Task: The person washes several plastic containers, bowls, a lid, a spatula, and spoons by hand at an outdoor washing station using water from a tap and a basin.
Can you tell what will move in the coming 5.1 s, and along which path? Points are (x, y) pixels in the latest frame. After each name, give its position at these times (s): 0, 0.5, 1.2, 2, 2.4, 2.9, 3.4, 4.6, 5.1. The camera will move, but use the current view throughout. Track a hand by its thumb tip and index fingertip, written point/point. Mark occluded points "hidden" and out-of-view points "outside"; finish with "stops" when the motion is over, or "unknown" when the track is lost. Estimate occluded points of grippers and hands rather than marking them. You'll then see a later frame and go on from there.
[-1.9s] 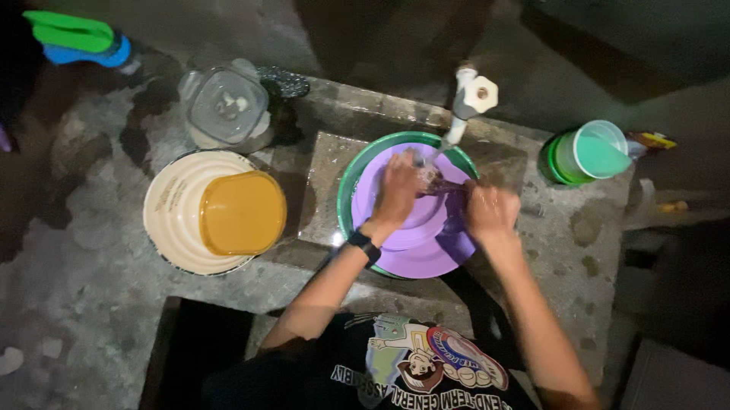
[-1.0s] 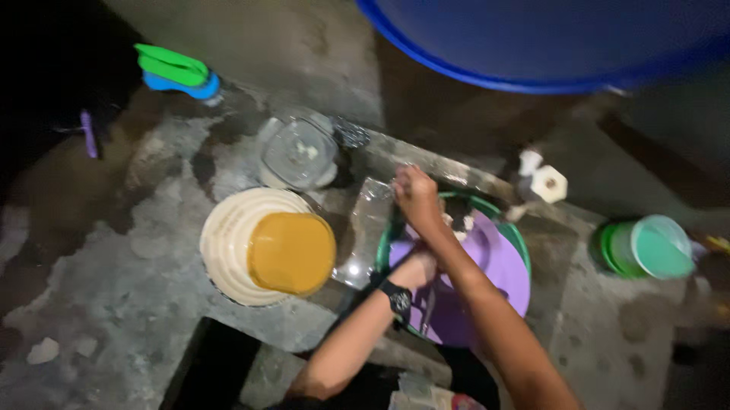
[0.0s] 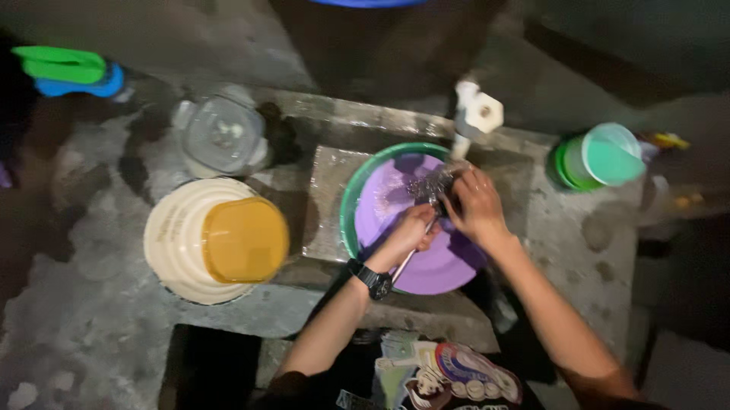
metal spatula: (423, 233) (409, 229) (411, 224) (416, 224) (412, 226) (424, 224) (411, 219) (419, 207) (412, 197)
steel wool scrubber: (433, 184) (438, 176) (412, 201) (407, 182) (421, 172) (438, 162) (413, 174) (420, 174) (436, 187)
left hand: (431, 212)/(438, 215) (415, 220)/(420, 224) (416, 225)/(417, 235) (421, 204)/(426, 174) (422, 207)/(430, 186) (424, 209)/(434, 183) (416, 194)/(422, 180) (424, 210)/(421, 208) (413, 200)/(413, 203)
right hand: (442, 197)/(453, 190) (457, 184)/(456, 174) (420, 201)/(418, 194) (432, 180)/(428, 174) (429, 182)/(424, 171) (448, 176)/(446, 162) (424, 185)/(424, 174) (431, 187)/(429, 174) (436, 192)/(439, 182)

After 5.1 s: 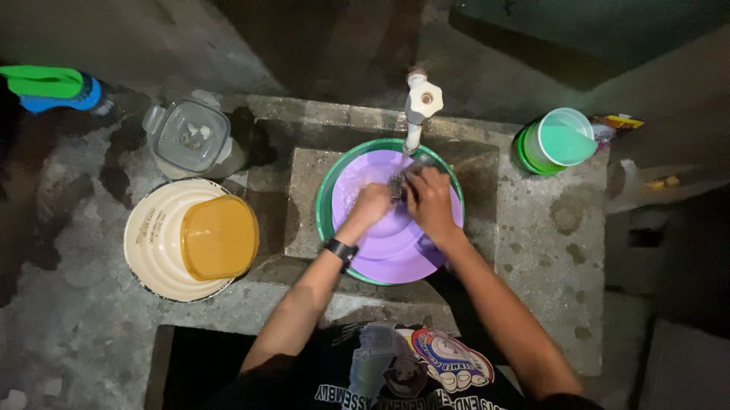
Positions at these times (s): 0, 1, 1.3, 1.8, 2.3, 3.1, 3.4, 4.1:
metal spatula: (388, 196) (379, 198) (379, 187) (385, 204) (381, 202) (382, 199) (376, 205) (368, 203)
steel wool scrubber: (400, 182) (391, 175) (395, 172) (396, 163) (417, 177) (398, 150) (396, 144) (385, 167)
left hand: (389, 199)/(389, 201) (390, 196)/(379, 202) (382, 191)/(371, 202) (390, 204)/(381, 209) (388, 204)/(387, 212) (382, 201)/(383, 204) (378, 202)/(375, 212) (372, 198)/(374, 206)
right hand: (405, 189)/(407, 178) (406, 188)/(402, 173) (408, 192)/(403, 182) (399, 176)/(398, 165) (425, 159)/(426, 159) (406, 155)/(408, 151) (400, 148)/(401, 143) (391, 170)/(393, 168)

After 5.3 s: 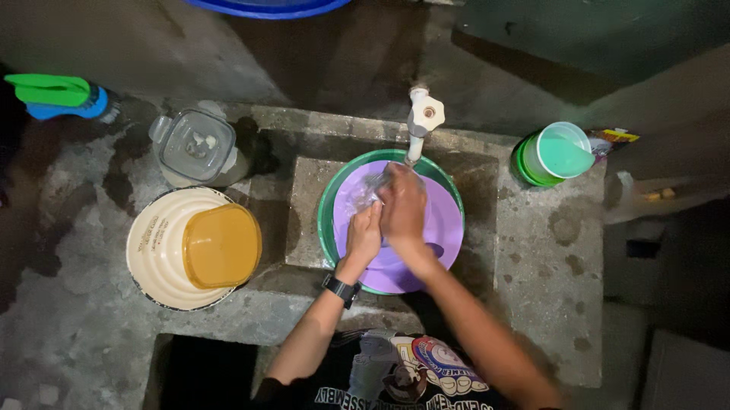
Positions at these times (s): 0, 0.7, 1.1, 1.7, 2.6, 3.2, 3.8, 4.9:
metal spatula: (371, 210) (380, 207) (385, 227) (386, 232) (389, 230) (366, 225) (382, 219) (389, 221)
steel wool scrubber: (379, 182) (393, 176) (430, 181) (401, 174) (401, 176) (389, 201) (380, 208) (402, 190)
left hand: (376, 202)/(379, 220) (381, 197)/(388, 202) (384, 206)/(388, 232) (397, 204)/(390, 227) (388, 194)/(404, 217) (358, 184)/(382, 209) (373, 177)/(398, 197) (404, 222)/(409, 207)
right hand: (385, 189)/(391, 172) (398, 184)/(404, 177) (429, 145)/(422, 146) (408, 175)/(413, 163) (416, 174)/(420, 171) (402, 204)/(393, 198) (396, 221)/(386, 203) (408, 200)/(402, 180)

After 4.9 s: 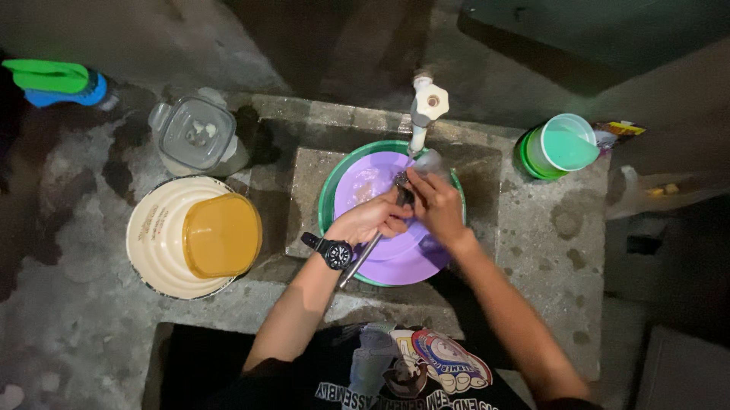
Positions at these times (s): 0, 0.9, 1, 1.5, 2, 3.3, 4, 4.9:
metal spatula: (391, 214) (381, 208) (382, 208) (388, 216) (392, 217) (345, 222) (393, 216) (398, 208)
steel wool scrubber: (405, 183) (407, 187) (408, 186) (407, 160) (407, 139) (250, 109) (256, 108) (256, 108)
left hand: (406, 216)/(412, 200) (391, 198)/(402, 198) (388, 210)/(406, 185) (399, 200)/(406, 211) (401, 219)/(406, 201) (345, 189)/(342, 180) (409, 190)/(409, 197) (403, 182)/(407, 190)
right hand: (411, 193)/(405, 173) (404, 181)/(407, 173) (404, 175)/(410, 172) (407, 166)/(412, 168) (401, 142)/(407, 147) (280, 108)/(289, 94) (442, 153)/(432, 161) (413, 193)/(438, 157)

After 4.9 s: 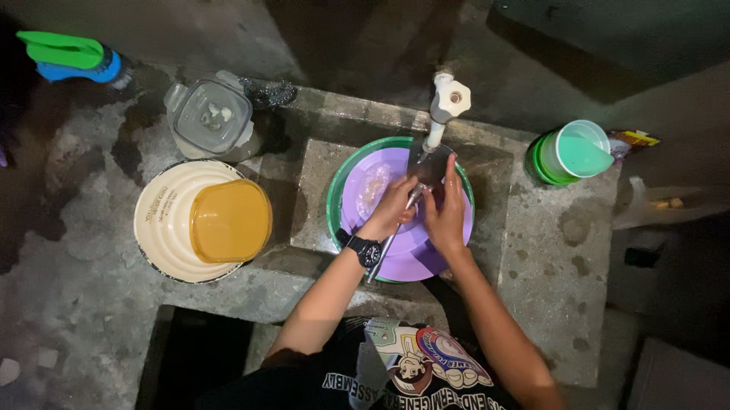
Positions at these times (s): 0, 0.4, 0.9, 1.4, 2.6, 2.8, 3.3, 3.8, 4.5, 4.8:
metal spatula: (409, 204) (410, 203) (424, 207) (431, 203) (225, 221) stops
purple plastic bowl: (391, 194) (391, 194) (391, 194) (391, 194) (391, 194) (401, 194) (397, 183) (405, 195) (421, 190) (401, 177)
left hand: (414, 178)/(418, 187) (406, 180)/(420, 190) (414, 160)/(411, 150) (361, 160)/(373, 165) (383, 216)/(358, 195) (376, 214)/(356, 189) (361, 201)/(347, 170) (360, 181)/(379, 188) (375, 180)/(378, 156) (437, 187)/(433, 156)
right hand: (425, 190)/(454, 155) (421, 193)/(450, 154) (428, 230)/(429, 208) (440, 231)/(443, 209) (408, 207)/(413, 184) (405, 217)/(411, 188) (433, 187)/(428, 177) (457, 194)/(446, 182) (479, 177)/(463, 172) (448, 175)/(434, 172)

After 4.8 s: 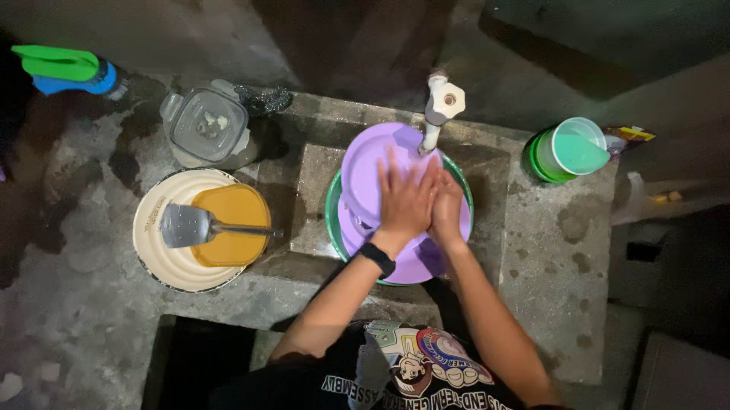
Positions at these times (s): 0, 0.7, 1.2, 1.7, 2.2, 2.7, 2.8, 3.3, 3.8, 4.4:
metal spatula: (219, 228) (219, 228) (219, 228) (219, 228) (219, 228) (131, 234) (117, 228) (92, 220) stops
purple plastic bowl: (394, 177) (416, 184) (402, 177) (402, 197) (358, 222) (267, 236) (249, 240) (216, 249) stops
cream enamel bowl: (195, 230) (195, 230) (195, 230) (195, 230) (188, 229) (114, 213) (109, 209) (93, 196) stops
yellow plastic lid: (229, 225) (229, 225) (229, 225) (229, 225) (223, 226) (137, 241) (120, 237) (93, 229) stops
metal spoon: hidden hidden hidden hidden (392, 183) (392, 183) (392, 183) (392, 183) (422, 196) (429, 159)
left hand: (430, 184)/(425, 154) (367, 169)/(385, 171) (354, 174)/(365, 169) (330, 188)/(358, 180) (273, 230)/(268, 216) (171, 261)/(158, 256) (157, 260)/(144, 253) (232, 251)/(208, 233) (394, 204)/(382, 187) (419, 163)/(425, 153)
right hand: (441, 172)/(427, 170) (432, 218)/(438, 220) (388, 242)/(386, 207) (439, 215)/(446, 186) (395, 224)/(389, 203) (330, 224)/(324, 190) (317, 223)/(310, 187) (302, 224)/(299, 206) (415, 189)/(413, 187) (428, 167)/(416, 179)

